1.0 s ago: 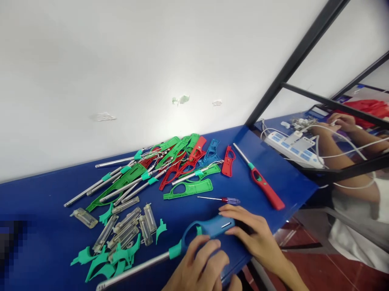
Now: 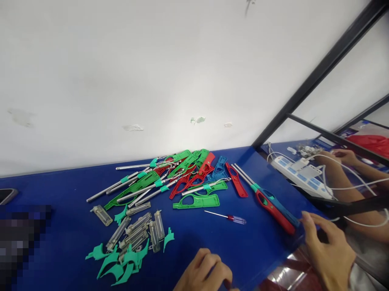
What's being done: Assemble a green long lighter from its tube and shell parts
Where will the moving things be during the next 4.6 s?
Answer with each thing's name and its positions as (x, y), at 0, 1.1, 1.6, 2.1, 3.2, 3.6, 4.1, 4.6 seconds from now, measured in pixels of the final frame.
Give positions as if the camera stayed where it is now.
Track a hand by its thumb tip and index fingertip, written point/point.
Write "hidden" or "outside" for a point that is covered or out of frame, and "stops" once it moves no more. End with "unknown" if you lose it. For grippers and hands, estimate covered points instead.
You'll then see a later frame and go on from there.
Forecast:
right hand: (301, 213)/(305, 214) (167, 237)/(170, 220) (171, 229)/(172, 211) (175, 224)/(178, 209) (178, 216)/(182, 207) (177, 217)/(180, 205) (178, 213)/(181, 201) (182, 211)/(193, 209)

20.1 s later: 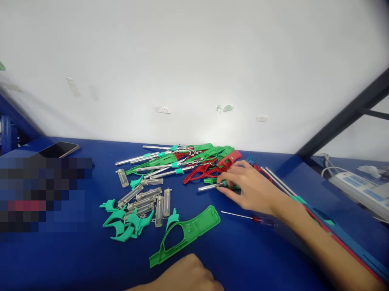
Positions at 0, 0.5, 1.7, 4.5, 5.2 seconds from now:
green lighter shell half: (188, 232) (188, 232) hidden (199, 214) (200, 207)
green lighter shell half: (222, 184) (223, 193) (224, 189) (230, 267) (221, 254)
metal tube with teal collar and wires: (221, 184) (214, 189) (213, 180) (219, 183) (218, 176)
right hand: (218, 187)/(219, 185) (212, 190)/(214, 190) (216, 190)/(218, 194) (221, 184)/(223, 178) (220, 179)/(223, 176)

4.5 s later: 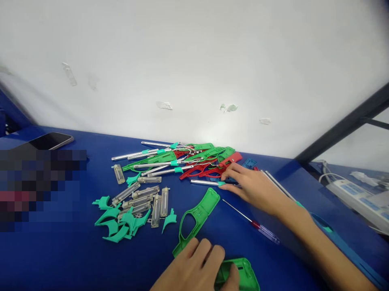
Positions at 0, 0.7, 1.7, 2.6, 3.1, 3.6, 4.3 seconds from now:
green lighter shell half: (198, 217) (199, 208) stops
green lighter shell half: (228, 272) (218, 257) (218, 264) outside stops
metal tube with teal collar and wires: (219, 184) (219, 177) (199, 206) outside outside outside outside
left hand: (222, 269)/(235, 267) (221, 267)/(225, 248) (206, 261)/(226, 252) outside/(155, 270) outside/(151, 274) outside/(161, 273) outside/(174, 275)
right hand: (221, 186)/(222, 179) (221, 180)/(224, 177) (205, 206)/(206, 201) (191, 285)/(185, 265) (194, 282)/(187, 285) (193, 274)/(183, 275) (198, 277)/(182, 274)

